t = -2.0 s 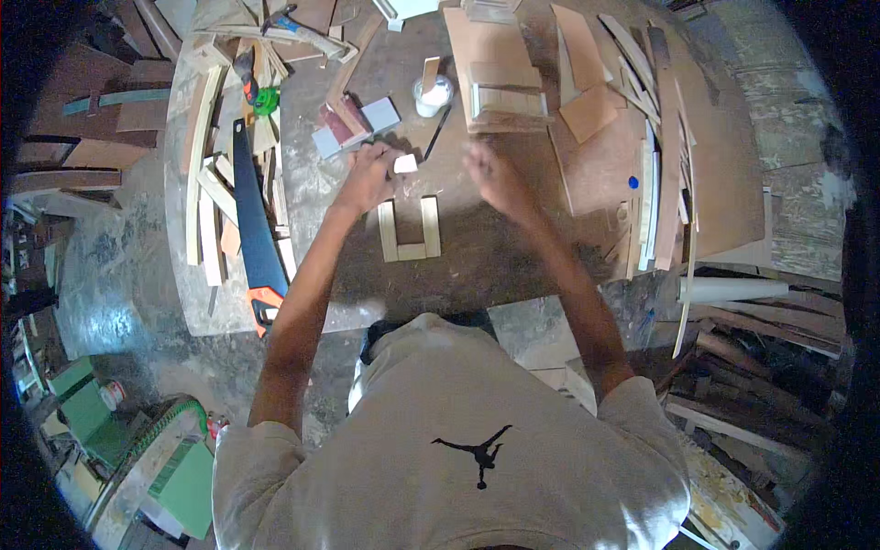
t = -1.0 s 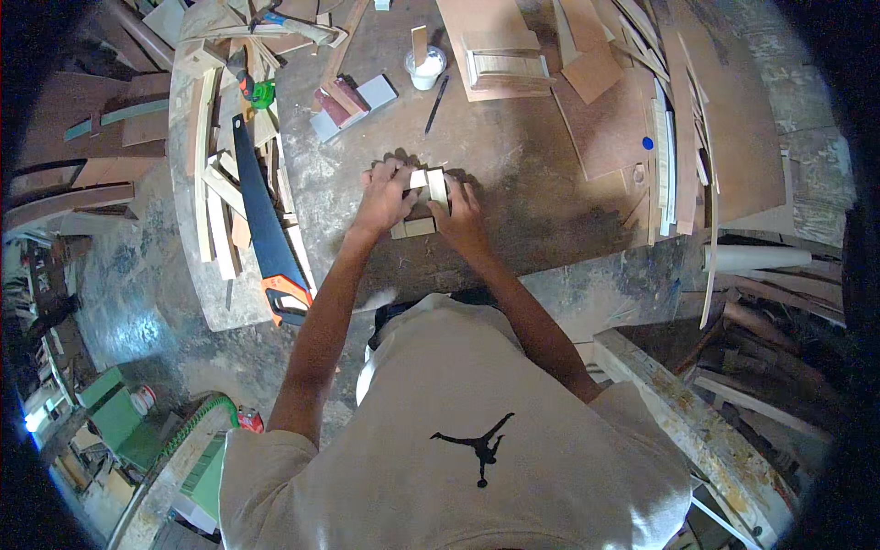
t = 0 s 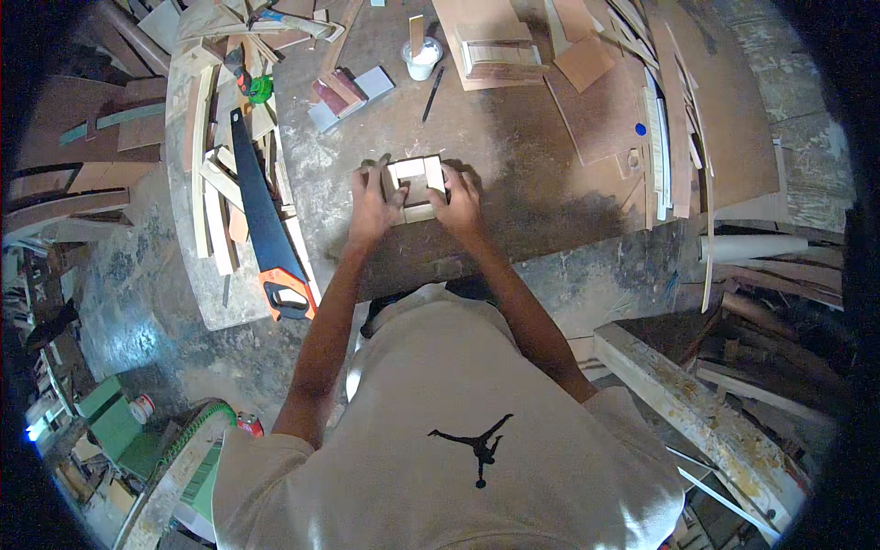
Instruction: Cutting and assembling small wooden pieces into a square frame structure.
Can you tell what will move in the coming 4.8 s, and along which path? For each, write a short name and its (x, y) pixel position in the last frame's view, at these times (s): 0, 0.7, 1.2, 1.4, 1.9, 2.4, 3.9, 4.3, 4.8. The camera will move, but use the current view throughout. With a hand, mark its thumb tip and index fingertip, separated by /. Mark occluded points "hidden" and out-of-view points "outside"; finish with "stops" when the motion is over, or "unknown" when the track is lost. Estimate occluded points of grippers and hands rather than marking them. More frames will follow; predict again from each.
short wooden block: (410, 168) (410, 168) (410, 168) (410, 168) (410, 168) (410, 168) (410, 168) (410, 166) (389, 143)
small gray-faced plywood panel: (584, 63) (584, 63) (584, 63) (584, 63) (584, 63) (588, 62) (470, 198) stops
left hand: (401, 190)/(385, 158) (410, 176)/(407, 155) (406, 172)/(400, 152) (412, 176)/(406, 157) (409, 212)/(400, 203) (413, 205)/(402, 196) (449, 209)/(414, 168) (440, 199)/(407, 165) (384, 165)/(375, 148)
right hand: (429, 192)/(445, 163) (432, 220)/(432, 195) (453, 195)/(462, 167) (524, 117)/(536, 106) (540, 105)/(557, 83) (544, 69)/(549, 49) (456, 243)/(467, 203) stops

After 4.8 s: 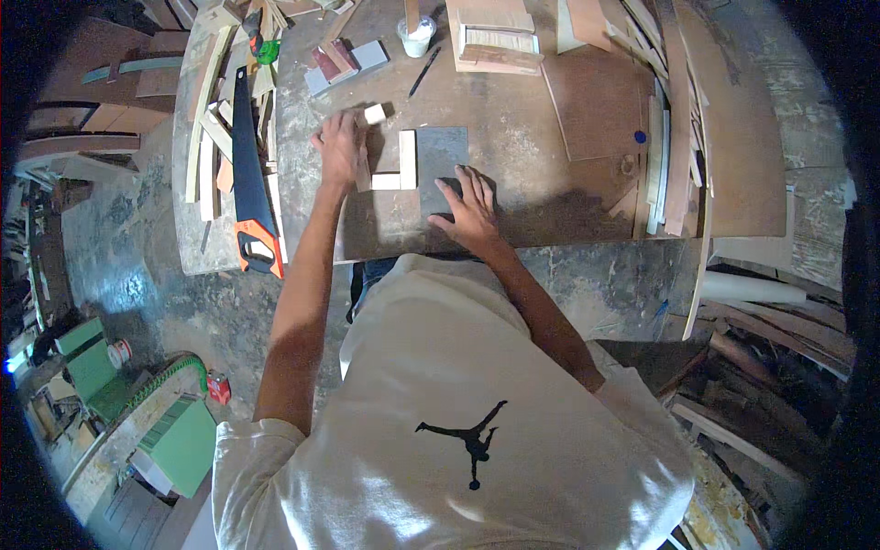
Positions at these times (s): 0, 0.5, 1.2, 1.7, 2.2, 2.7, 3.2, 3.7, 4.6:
short wooden block: (373, 114) (434, 132) (445, 137) (441, 136) stops
long wooden block: (408, 159) (406, 157) (424, 158) (428, 159) (427, 160) (427, 163) stops
left hand: (366, 136)/(360, 119) (417, 157)/(392, 126) (432, 156)/(407, 132) (427, 158)/(411, 139) (428, 153)/(410, 133) (428, 156)/(407, 137) (431, 156)/(409, 137) (432, 153)/(416, 139) (428, 148)/(410, 143)
right hand: (432, 220)/(440, 181) (446, 169)/(459, 135) (455, 148)/(453, 127) (454, 145)/(450, 123) (459, 149)/(472, 115) (446, 156)/(448, 125) (450, 146)/(444, 128) stops

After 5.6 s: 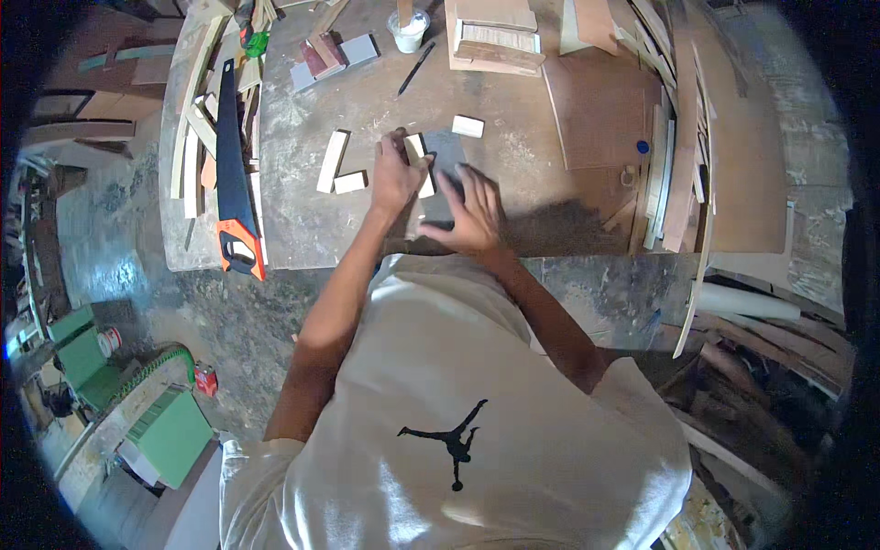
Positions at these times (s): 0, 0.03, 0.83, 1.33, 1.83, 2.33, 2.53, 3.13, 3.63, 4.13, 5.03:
long wooden block: (419, 165) (421, 164) (399, 152) (393, 148) (407, 169) (407, 158) (408, 154) (345, 195) (384, 176) (394, 144) (390, 137)
small gray-faced plywood panel: (443, 179) (444, 178) (453, 160) (570, 108) (593, 120) stops
large gray-faced plywood panel: (601, 19) (601, 19) (601, 19) (601, 19) outside (583, 15) (576, 77) (408, 172) (424, 184) stops
left hand: (425, 156)/(405, 141) (424, 157)/(405, 140) (398, 152)/(386, 136) (394, 142)/(381, 129) (410, 169)/(401, 153) (412, 157)/(402, 141) (408, 150)/(398, 135) (336, 186)/(327, 177) (389, 164)/(366, 152) (392, 140)/(377, 126) (395, 125)/(378, 118)
right hand: (432, 210)/(448, 164) (431, 220)/(444, 171) (450, 207)/(458, 166) (552, 131)/(585, 111) (563, 30)/(599, 29) (566, 41)/(597, 44) (562, 49)/(559, 51) (466, 207)/(461, 195) (466, 223)/(476, 204) (425, 258)/(431, 207) (422, 260)/(430, 207)

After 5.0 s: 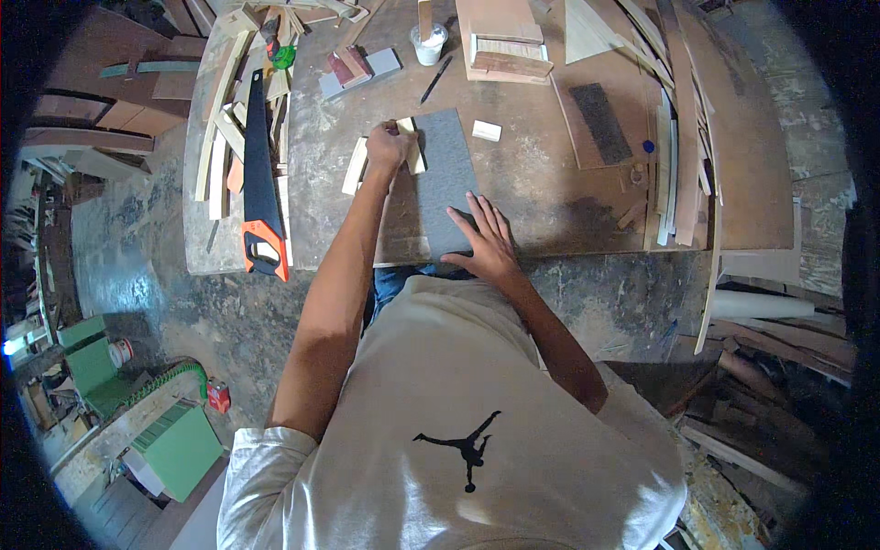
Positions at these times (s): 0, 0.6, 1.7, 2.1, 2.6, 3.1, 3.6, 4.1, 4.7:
short wooden block: (487, 131) (487, 131) (487, 131) (487, 131) (440, 114) (425, 119) stops
long wooden block: (355, 165) (355, 165) (355, 165) (355, 165) (355, 165) (355, 165) (363, 155) (372, 144) (463, 125)
left hand: (416, 135)/(398, 129) (414, 133)/(400, 123) (415, 133)/(400, 126) (417, 133)/(400, 128) (415, 133)/(397, 129) (416, 132)/(399, 133) (394, 124)/(376, 123) (385, 145)/(367, 137) (410, 137)/(392, 120)

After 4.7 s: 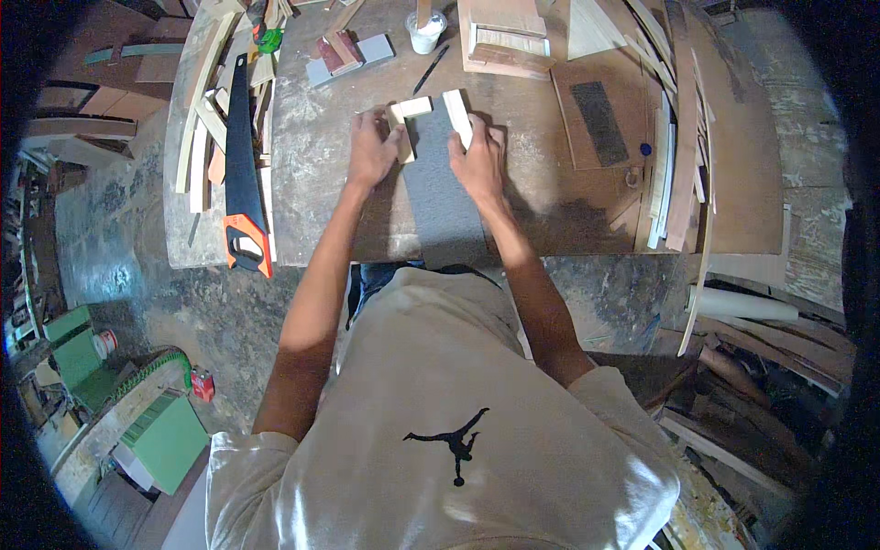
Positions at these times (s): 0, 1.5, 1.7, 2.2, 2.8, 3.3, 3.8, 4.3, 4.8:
short wooden block: (363, 184) (363, 184) (363, 184) (363, 184) (359, 184) (429, 146) stops
left hand: (402, 128)/(383, 110) (404, 117)/(392, 99) (395, 117)/(386, 109) (398, 117)/(391, 112) (364, 196)/(361, 171) (433, 162)/(425, 138) (430, 167)/(427, 138) (418, 168)/(406, 136) (417, 165)/(410, 144)
right hand: (452, 137)/(469, 116) (441, 136)/(452, 115) (446, 134)/(452, 115) (445, 135)/(449, 115) (457, 131)/(465, 119) (465, 142)/(465, 131) (456, 147)/(459, 132) stops

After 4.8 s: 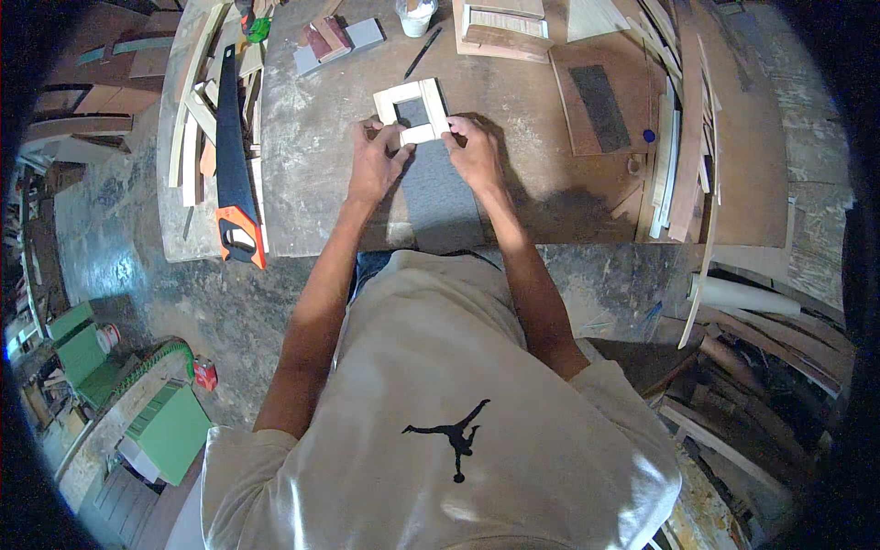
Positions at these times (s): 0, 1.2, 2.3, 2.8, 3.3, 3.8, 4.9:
left hand: (409, 151)/(402, 130) (379, 117)/(364, 105) (408, 108)/(398, 86) (407, 108)/(398, 87) (398, 120)/(385, 98) (394, 121)/(382, 92) (383, 128)/(391, 103)
right hand: (445, 134)/(448, 120) (436, 105)/(445, 91) (429, 110)/(435, 93) (429, 107)/(432, 93) (428, 109)/(434, 89) (426, 108)/(432, 87) (422, 107)/(426, 89)

